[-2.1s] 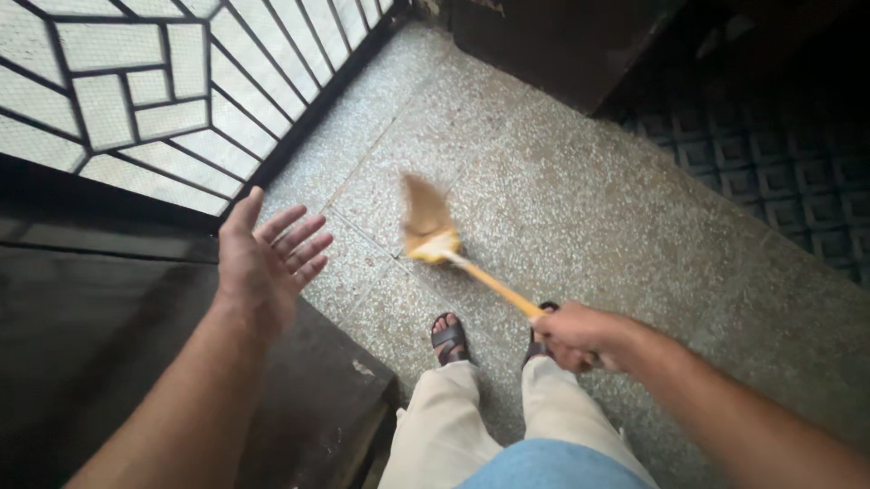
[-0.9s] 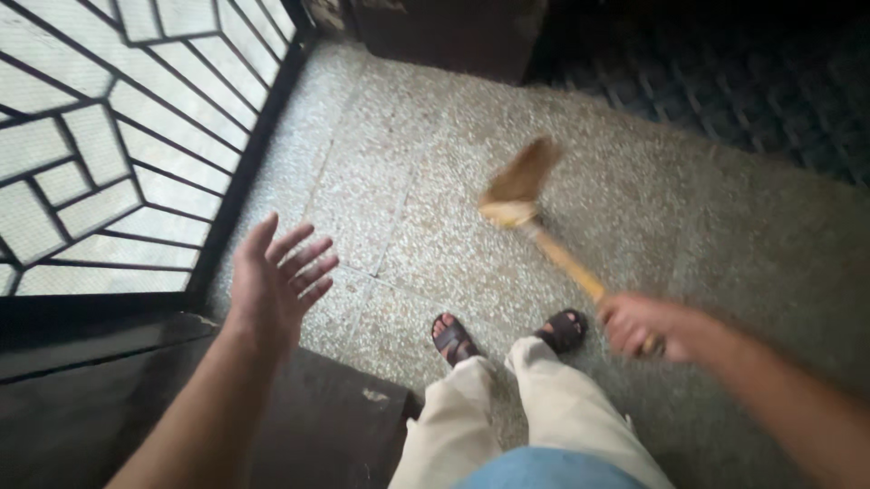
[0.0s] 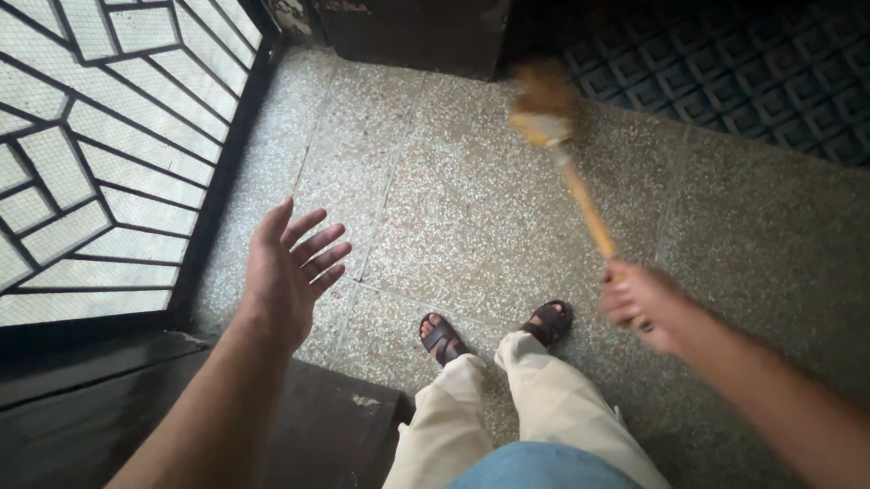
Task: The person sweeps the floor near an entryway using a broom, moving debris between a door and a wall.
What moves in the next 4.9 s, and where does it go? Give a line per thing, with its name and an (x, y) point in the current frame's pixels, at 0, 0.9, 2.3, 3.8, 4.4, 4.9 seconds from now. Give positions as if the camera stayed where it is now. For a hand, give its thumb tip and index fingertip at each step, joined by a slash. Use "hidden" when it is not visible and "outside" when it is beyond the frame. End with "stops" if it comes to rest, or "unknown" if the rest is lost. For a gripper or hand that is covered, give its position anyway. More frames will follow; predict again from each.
grass broom with yellow handle: (564, 163) (416, 255) (456, 176) (378, 149) (448, 113) (394, 130)
left hand: (285, 207)/(326, 214) (186, 261)/(238, 263) (219, 206)/(261, 224) (74, 189)/(141, 207) (108, 62)/(171, 97) (32, 65)/(113, 100)
right hand: (610, 268)/(609, 279) (487, 323)/(493, 346) (533, 249)/(543, 263) (469, 210)/(479, 227) (449, 222)/(446, 238) (443, 207)/(440, 213)

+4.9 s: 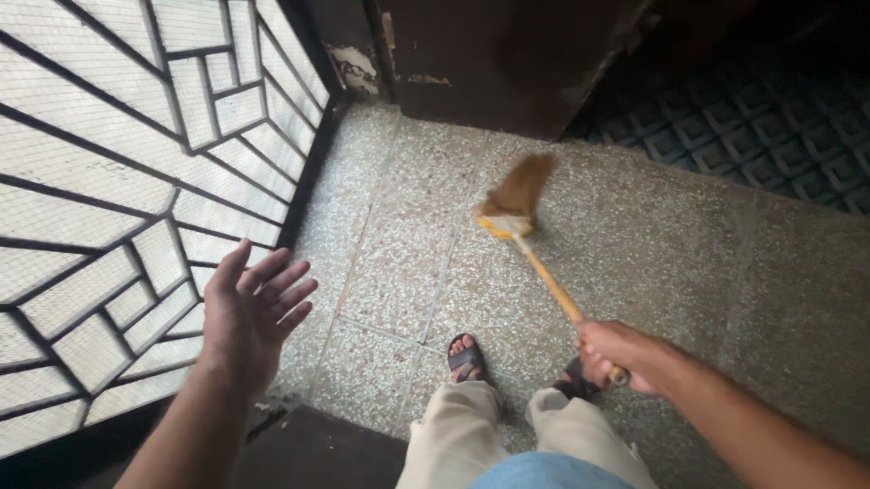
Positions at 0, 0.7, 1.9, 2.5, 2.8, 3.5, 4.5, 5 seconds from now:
grass broom with yellow handle: (526, 250) (479, 248) (517, 330) (729, 234) (780, 285) (563, 402) (862, 341) (678, 431)
left hand: (244, 247)/(288, 251) (332, 210)/(360, 217) (406, 317)/(421, 312) (510, 271)/(512, 271) (536, 283)/(533, 279) (454, 427)/(462, 401) (543, 459)/(543, 426) outside/(562, 470)
right hand: (583, 336)/(581, 345) (583, 324)/(596, 353) (615, 405)/(629, 434) (798, 378)/(799, 408) (827, 371)/(831, 387) (669, 449)/(695, 474) outside outside

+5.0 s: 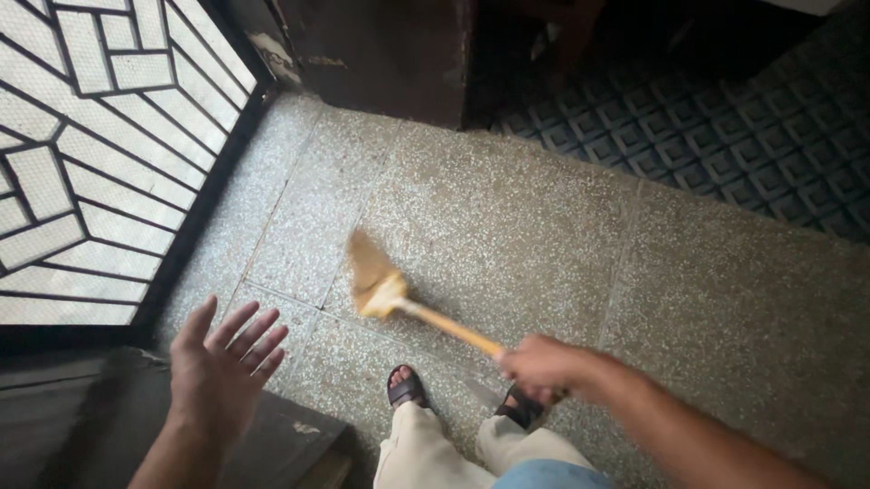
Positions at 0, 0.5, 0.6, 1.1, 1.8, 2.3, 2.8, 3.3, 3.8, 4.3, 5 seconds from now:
grass broom with yellow handle: (415, 310) (501, 225) (560, 216) (633, 297) (379, 365) (571, 284) (600, 376) (383, 449) (448, 320) (575, 304) (333, 372)
left hand: (208, 303)/(257, 305) (252, 313)/(293, 313) (275, 313)/(312, 314) (285, 332)/(320, 329) (176, 411)/(229, 398) (282, 393)/(318, 382) (310, 438)/(342, 424) outside/(277, 473) (224, 441)/(270, 425) (231, 404)/(273, 396) (164, 360)/(211, 356)
right hand: (501, 362)/(511, 381) (614, 319)/(610, 337) (653, 319)/(651, 332) (711, 370)/(707, 383) (466, 424)/(468, 445) (657, 402)/(645, 421) outside outside (557, 442)/(554, 456) (633, 386)/(634, 407) (436, 426)/(460, 434)

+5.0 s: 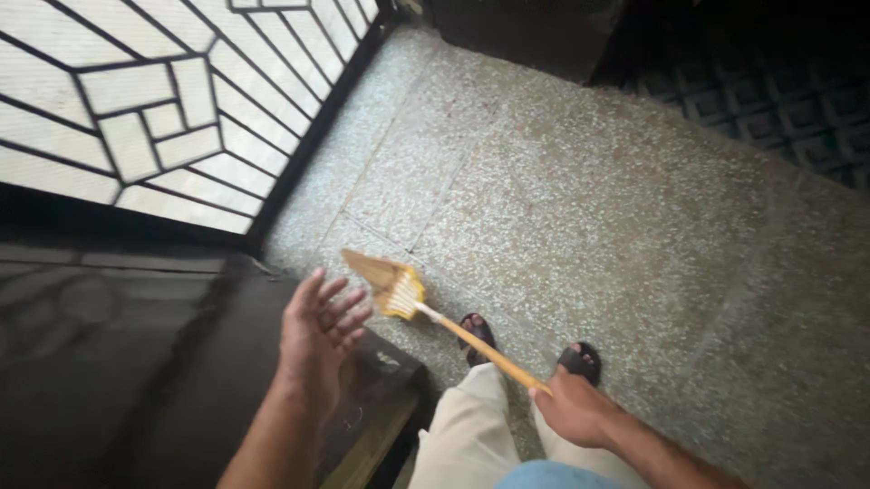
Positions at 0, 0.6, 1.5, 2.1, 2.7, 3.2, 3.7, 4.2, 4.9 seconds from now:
grass broom with yellow handle: (436, 316) (623, 216) (390, 279) (632, 175) (438, 203) (478, 152) (540, 157) (439, 112) (447, 140)
left hand: (318, 277)/(348, 280) (300, 232)/(338, 241) (263, 251)/(304, 258) (302, 199)/(340, 208) (205, 201)/(250, 214) (258, 148)/(298, 165) (241, 152)/(280, 170) (241, 133)/(284, 151) (149, 193)/(200, 204)
right hand: (535, 392)/(556, 405) (664, 327)/(657, 344) (497, 321)/(509, 349) (665, 274)/(661, 293) (516, 273)/(523, 300) (544, 264)/(541, 292) (585, 228)/(582, 249) (523, 191)/(527, 218) (506, 200)/(514, 220)

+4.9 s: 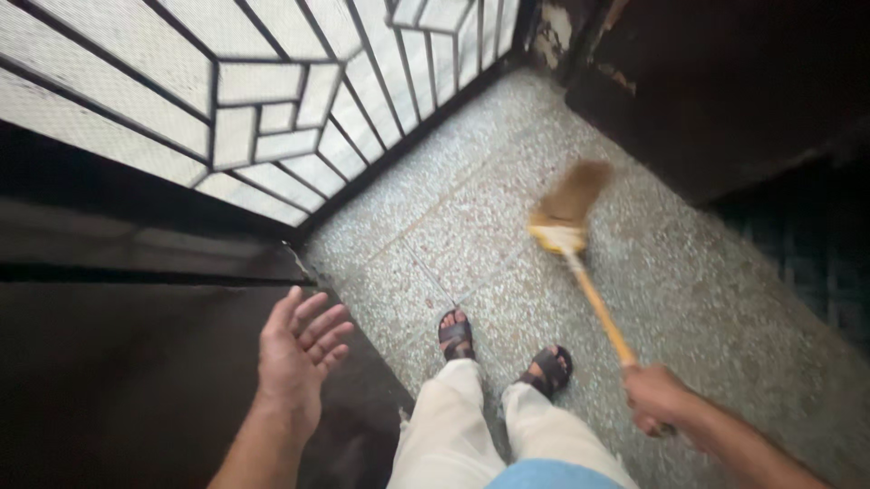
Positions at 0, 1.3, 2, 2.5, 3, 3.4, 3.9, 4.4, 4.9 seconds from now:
grass broom with yellow handle: (578, 270) (566, 190) (597, 146) (547, 194) (487, 273) (574, 219) (541, 268) (564, 354) (682, 420)
left hand: (293, 294)/(327, 297) (328, 245)/(358, 254) (387, 279)/(409, 279) (326, 388)/(355, 369) (356, 459)/(384, 429) (381, 482)/(406, 448) outside/(460, 481) outside outside
right hand: (625, 368)/(629, 397) (674, 255)/(686, 278) (719, 201)/(726, 225) (657, 225)/(675, 242) (636, 297)/(655, 318) (684, 268)/(703, 287) (637, 281)/(668, 299) (694, 253)/(726, 249) (723, 294)/(735, 275)

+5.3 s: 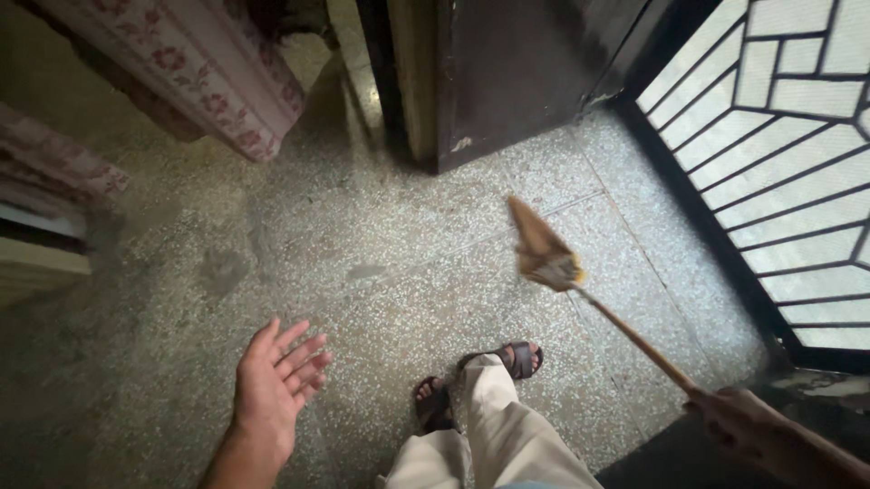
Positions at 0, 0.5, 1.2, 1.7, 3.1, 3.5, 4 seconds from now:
grass broom with yellow handle: (593, 302) (524, 275) (455, 337) (629, 259) (538, 300) (476, 317) (331, 458)
left hand: (271, 321)/(306, 326) (204, 370)/(250, 364) (237, 399)/(280, 393) (313, 376)/(345, 367) outside/(182, 468) (133, 488)/(196, 462) outside
right hand: (698, 398)/(688, 404) (615, 382)/(609, 407) (548, 399)/(562, 428) (708, 341)/(699, 362) (607, 368)/(609, 389) (570, 413)/(567, 443) outside

